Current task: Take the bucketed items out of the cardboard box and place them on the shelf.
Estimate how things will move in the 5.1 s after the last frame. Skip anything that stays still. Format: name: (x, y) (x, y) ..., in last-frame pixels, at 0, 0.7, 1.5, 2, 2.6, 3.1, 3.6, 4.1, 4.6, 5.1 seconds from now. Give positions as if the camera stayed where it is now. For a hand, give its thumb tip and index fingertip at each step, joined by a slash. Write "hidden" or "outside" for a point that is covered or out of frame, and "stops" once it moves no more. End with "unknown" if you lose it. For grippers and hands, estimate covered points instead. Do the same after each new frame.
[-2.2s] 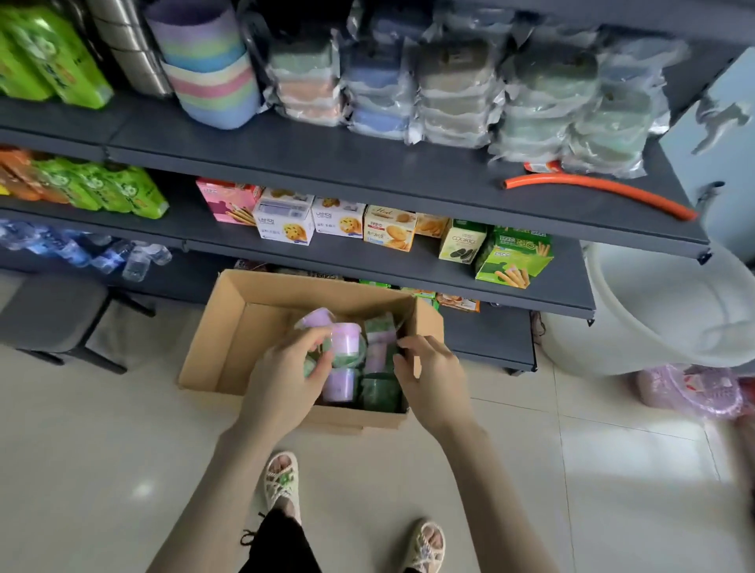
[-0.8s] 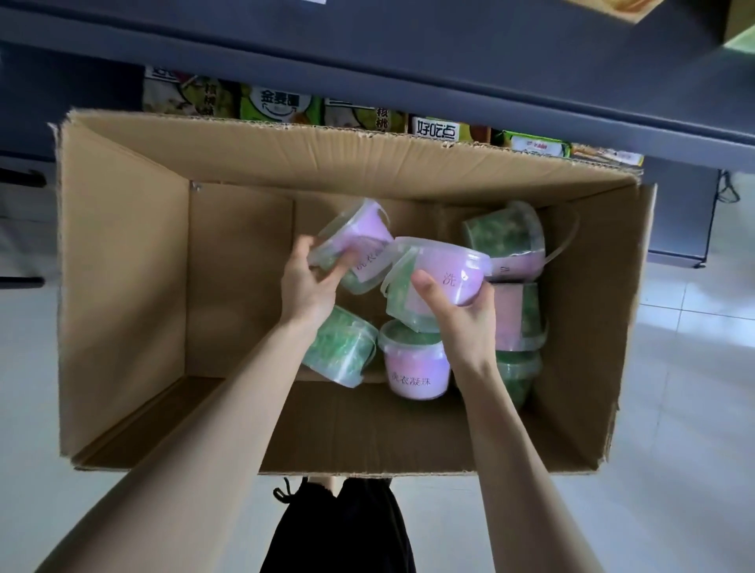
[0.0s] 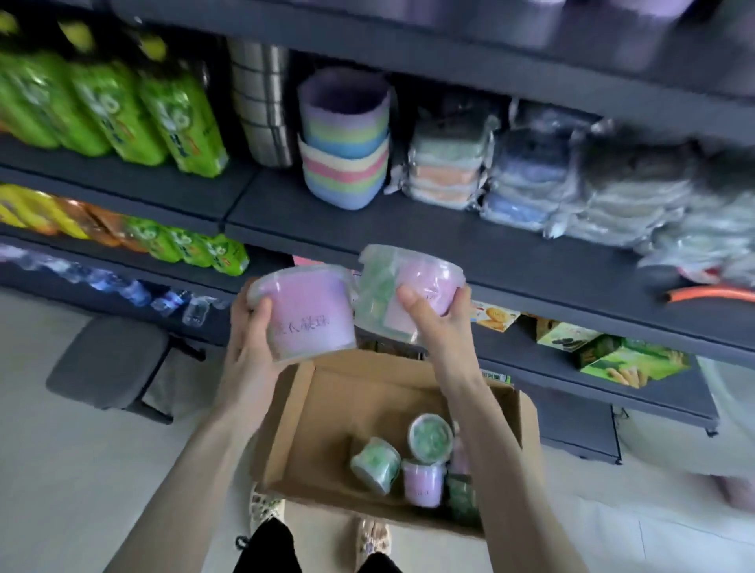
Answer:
clear tub of green pods with pink label: (304, 313) outside outside outside stops
clear tub of green pods with pink label: (407, 294) outside outside outside stops
clear tub of green pods with pink label: (431, 438) (431, 438) (431, 438) (431, 438) (431, 438) (431, 438) (431, 438) (425, 428) (414, 427) (386, 431)
left hand: (281, 306)/(268, 281) outside outside outside (418, 470)/(425, 440) (414, 462)/(416, 447) (409, 435)/(407, 430) (410, 423)/(411, 428) (406, 415)/(410, 422) (396, 425)/(375, 423)
right hand: (401, 294)/(429, 275) outside outside (327, 2)/outside (518, 476)/(518, 460) (477, 471)/(475, 458) (449, 430)/(450, 420) (434, 432)/(444, 415) (426, 410)/(425, 421) (414, 473)/(444, 455)

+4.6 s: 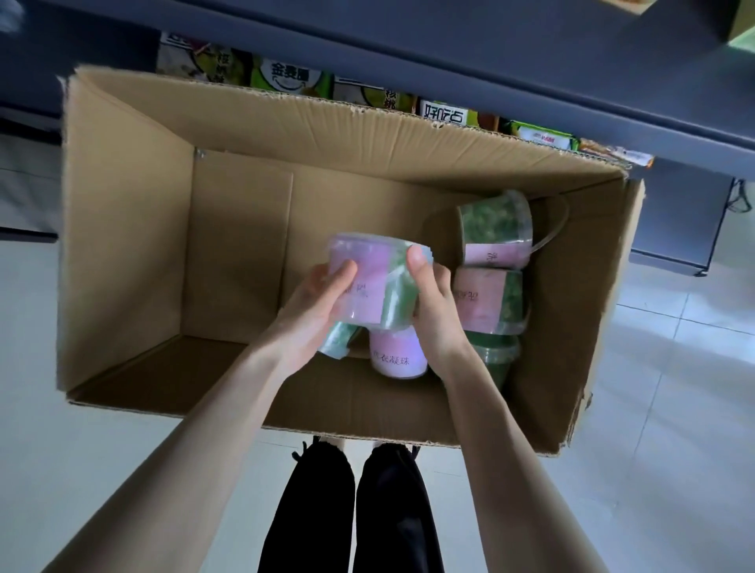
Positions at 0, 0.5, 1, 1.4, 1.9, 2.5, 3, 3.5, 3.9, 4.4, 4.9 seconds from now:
clear tub of green pods with pink label: (377, 281) (319, 288) (286, 284) hidden hidden hidden hidden hidden hidden hidden hidden
clear tub of green pods with pink label: (399, 352) (399, 338) (394, 322) hidden hidden hidden hidden hidden hidden hidden hidden
left hand: (358, 262)/(373, 267) (338, 279)/(305, 267) (304, 273)/(257, 267) unknown
right hand: (404, 251)/(409, 258) (383, 345)/(441, 308) (383, 323)/(435, 291) unknown

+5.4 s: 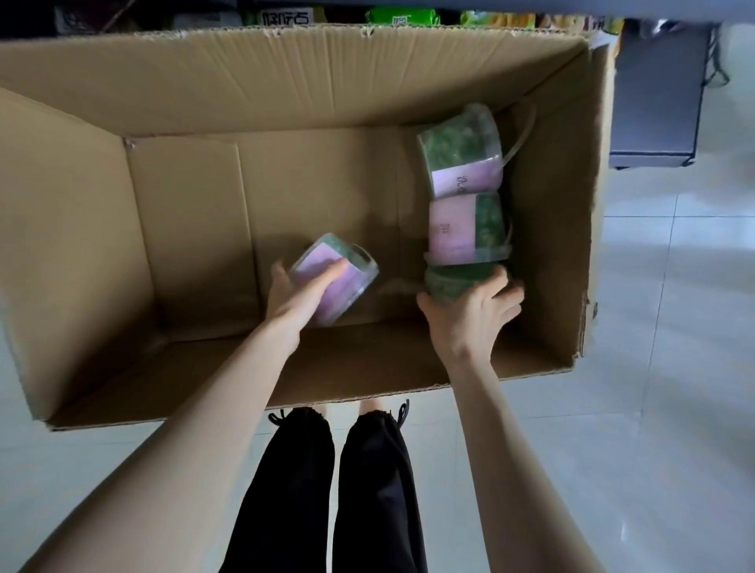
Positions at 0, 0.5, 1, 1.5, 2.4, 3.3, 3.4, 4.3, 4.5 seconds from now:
clear tub of green pods with pink label: (334, 278) (304, 289) (291, 286) hidden hidden hidden hidden hidden hidden
clear tub of green pods with pink label: (460, 286) (377, 295) (371, 285) (629, 472) hidden hidden hidden hidden hidden
left hand: (342, 260)/(284, 259) (308, 268)/(279, 280) (313, 322)/(294, 252) (320, 455)/(238, 313) unknown
right hand: (421, 298)/(494, 273) (352, 293)/(421, 278) (349, 276)/(377, 274) (571, 447)/(570, 316) unknown

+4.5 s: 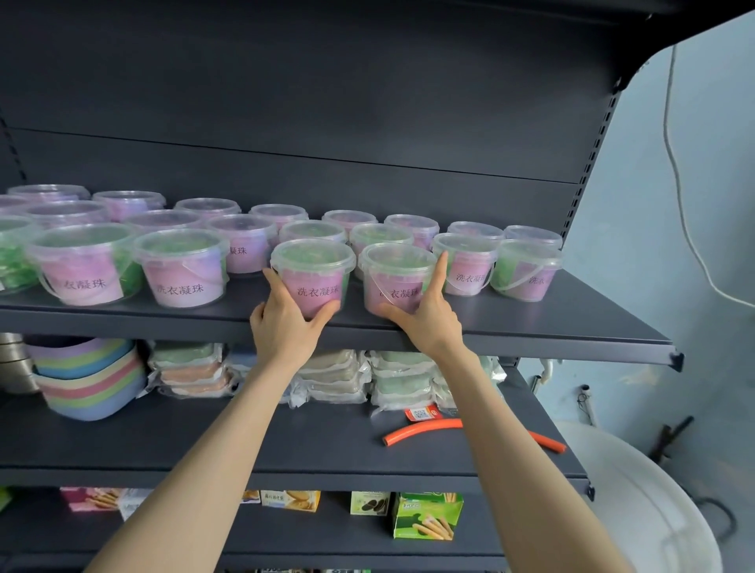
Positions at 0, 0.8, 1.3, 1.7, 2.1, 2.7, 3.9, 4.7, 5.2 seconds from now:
clear tub of green pods with pink label: outside outside outside outside outside outside outside outside (581, 349)
clear tub of green pods with pink label: outside outside outside outside outside outside outside outside (692, 357)
left hand: (333, 300)/(264, 264) outside outside outside outside outside outside outside (598, 356)/(548, 334)
right hand: (378, 304)/(446, 252) outside outside outside outside outside outside outside (688, 364)/(718, 320)

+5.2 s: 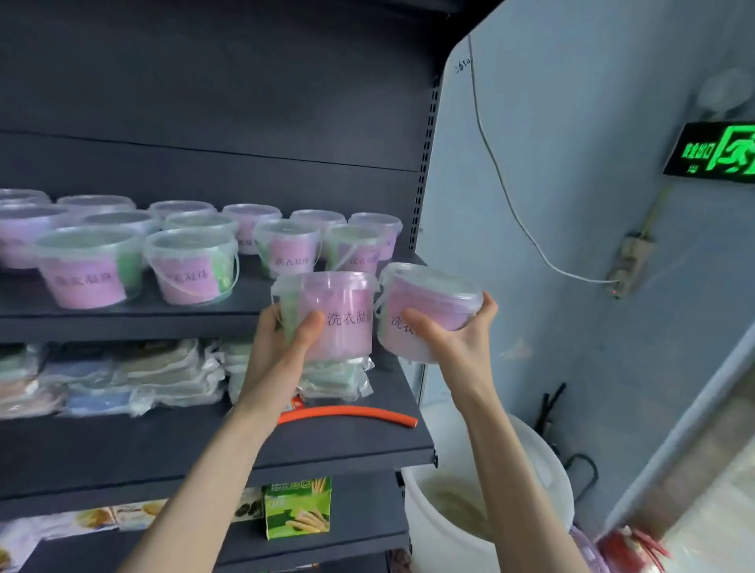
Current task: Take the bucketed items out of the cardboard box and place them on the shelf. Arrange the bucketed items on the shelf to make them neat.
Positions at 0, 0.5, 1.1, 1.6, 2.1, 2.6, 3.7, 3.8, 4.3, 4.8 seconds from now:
clear tub of green pods with pink label: (327, 314) (323, 272) (318, 267) (312, 267) (311, 268) (311, 267) (311, 267) (311, 267) hidden hidden
clear tub of green pods with pink label: (427, 313) (404, 273) (392, 267) (389, 267) (388, 269) (375, 275) hidden hidden hidden hidden
left hand: (318, 316)/(308, 303) (326, 284)/(291, 260) (328, 291)/(295, 242) (329, 294)/(265, 241) (313, 303)/(277, 276) (214, 331)/(215, 314) unknown
right hand: (406, 317)/(461, 280) (382, 278)/(433, 246) (370, 288)/(427, 242) (366, 296)/(428, 246) (376, 301)/(417, 267) (329, 319)/(329, 321) outside outside outside outside

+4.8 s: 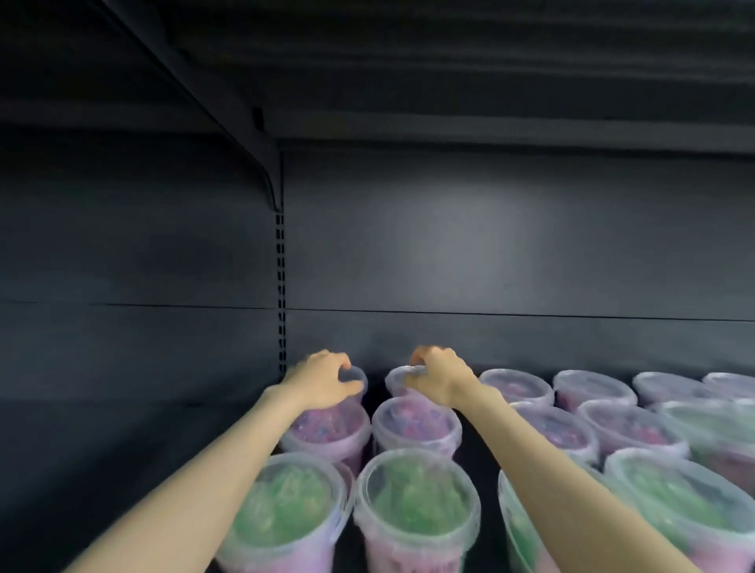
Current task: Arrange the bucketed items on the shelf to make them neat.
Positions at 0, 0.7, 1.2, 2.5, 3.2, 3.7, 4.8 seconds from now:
clear tub of green pods with pink label: (283, 520) (283, 520) (283, 520) (283, 520) (283, 520) (283, 520) (318, 527)
clear tub of green pods with pink label: (416, 514) (416, 514) (416, 514) (416, 514) (416, 514) (416, 514) (444, 532)
clear tub of purple pods with pink label: (327, 435) (327, 435) (327, 435) (327, 435) (335, 438) (332, 440) (324, 459)
clear tub of purple pods with pink label: (416, 429) (416, 429) (416, 429) (416, 429) (413, 430) (409, 441) (429, 457)
left hand: (361, 381)/(348, 369) (352, 384)/(348, 374) (356, 384)/(351, 372) (360, 371)/(355, 388) (354, 430)/(346, 417) (344, 434)/(340, 429) outside/(273, 525)
right hand: (409, 372)/(415, 375) (384, 381)/(405, 380) (388, 389)/(401, 376) (395, 374)/(400, 375) (389, 438)/(404, 420) (390, 446)/(413, 475) outside/(487, 506)

